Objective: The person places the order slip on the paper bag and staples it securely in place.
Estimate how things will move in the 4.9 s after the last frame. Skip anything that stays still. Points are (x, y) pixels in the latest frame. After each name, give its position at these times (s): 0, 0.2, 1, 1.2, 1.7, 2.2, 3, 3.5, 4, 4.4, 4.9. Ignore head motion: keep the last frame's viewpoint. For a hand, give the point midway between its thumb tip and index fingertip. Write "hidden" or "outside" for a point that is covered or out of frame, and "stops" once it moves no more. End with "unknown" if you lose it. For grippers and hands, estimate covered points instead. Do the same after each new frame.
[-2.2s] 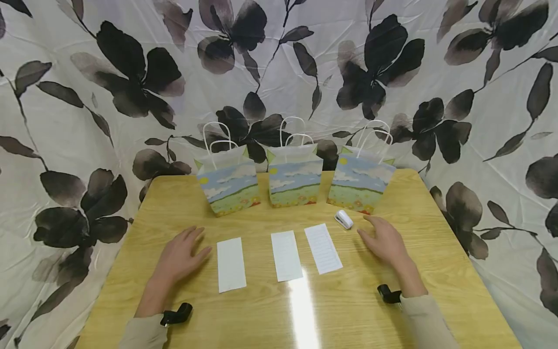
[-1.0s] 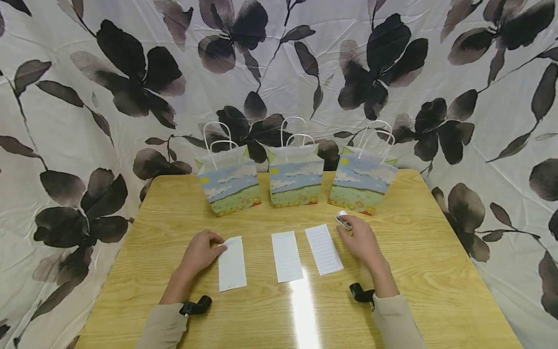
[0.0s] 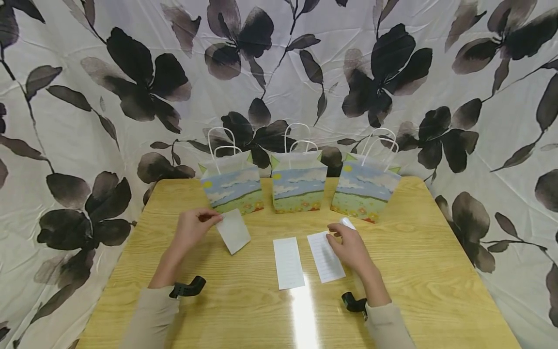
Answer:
white paper order slip: (233, 231) (230, 215) (231, 192) (231, 189) (231, 187) (230, 189) (234, 191) (230, 194) (233, 194) (230, 195) (229, 196)
left hand: (216, 216) (214, 207) (212, 180) stops
right hand: (317, 230) (316, 231) (313, 236) (313, 235) (308, 234) (285, 216) (234, 161) (227, 172) stops

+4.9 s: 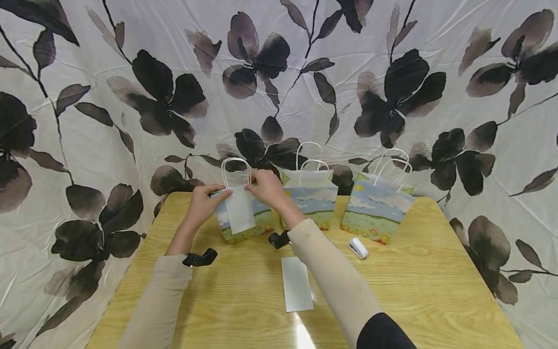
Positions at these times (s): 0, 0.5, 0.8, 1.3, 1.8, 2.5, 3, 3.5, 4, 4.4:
small white stapler: (358, 248) (358, 248) (358, 248) (358, 248) (359, 248) (359, 248) (359, 247) (339, 240) (294, 220) (261, 196)
right hand: (239, 186) (241, 182) (256, 185) (290, 208) (325, 228) (345, 242) (346, 245) (326, 238) (278, 214) (245, 197)

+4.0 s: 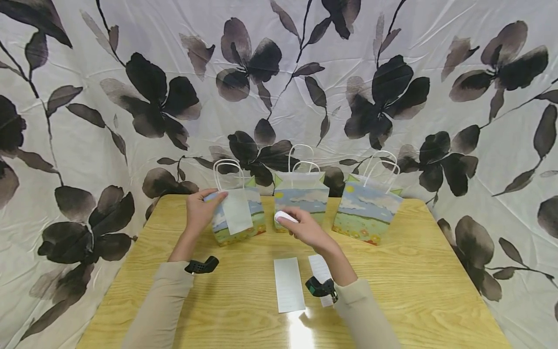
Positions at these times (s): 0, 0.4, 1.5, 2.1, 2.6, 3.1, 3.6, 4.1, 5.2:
small white stapler: (286, 219) (253, 196) (233, 188) (231, 187) (231, 186) (234, 187) (230, 187) (229, 189) (242, 168)
right hand: (270, 214) (238, 197) (226, 189) (222, 192) (222, 192) (224, 192) (223, 194) (223, 197) (229, 171)

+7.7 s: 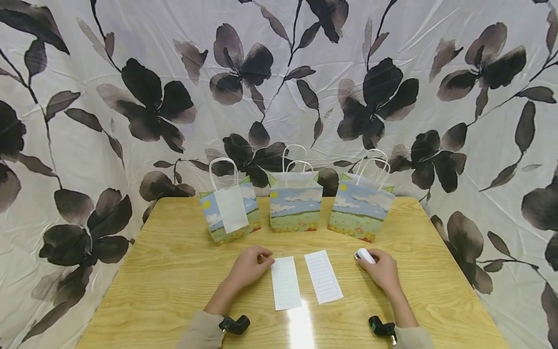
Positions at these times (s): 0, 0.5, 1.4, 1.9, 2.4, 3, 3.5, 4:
white paper order slip: (285, 283) (284, 282) (281, 282) (283, 264) (285, 223) (289, 211) stops
left hand: (267, 256) (270, 260) (269, 258) (273, 240) (276, 210) (279, 198) (279, 194) (277, 179)
right hand: (351, 254) (351, 256) (342, 235) (323, 206) (311, 184) (301, 182) (294, 186) (293, 189)

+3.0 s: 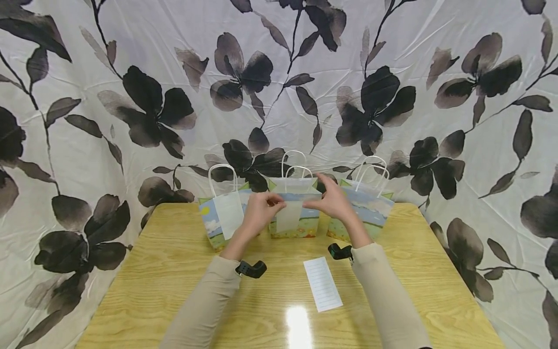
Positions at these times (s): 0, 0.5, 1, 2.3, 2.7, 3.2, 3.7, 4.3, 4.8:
small white stapler: (361, 269) (361, 269) (361, 269) (361, 269) (361, 269) (361, 269) (361, 269) (363, 266) (353, 244)
left hand: (278, 203) (278, 200) (277, 185) (278, 193) stops
right hand: (300, 187) (293, 192) (292, 195) (292, 195) (292, 196) (303, 194) (342, 241) (351, 264) (342, 237)

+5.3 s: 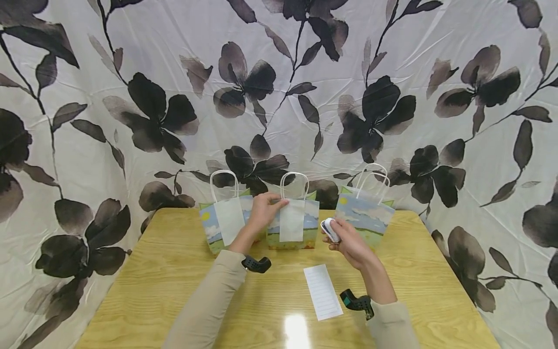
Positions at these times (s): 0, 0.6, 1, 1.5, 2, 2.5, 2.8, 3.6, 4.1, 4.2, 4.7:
small white stapler: (330, 231) (308, 198) (299, 194) (295, 196) (293, 198) (293, 198) (293, 198) (293, 197) (294, 191) (298, 189) (328, 216)
right hand: (319, 219) (292, 197) (282, 195) (282, 199) (281, 202) (282, 205) (283, 205) (280, 202) (279, 189) (284, 188) (312, 216)

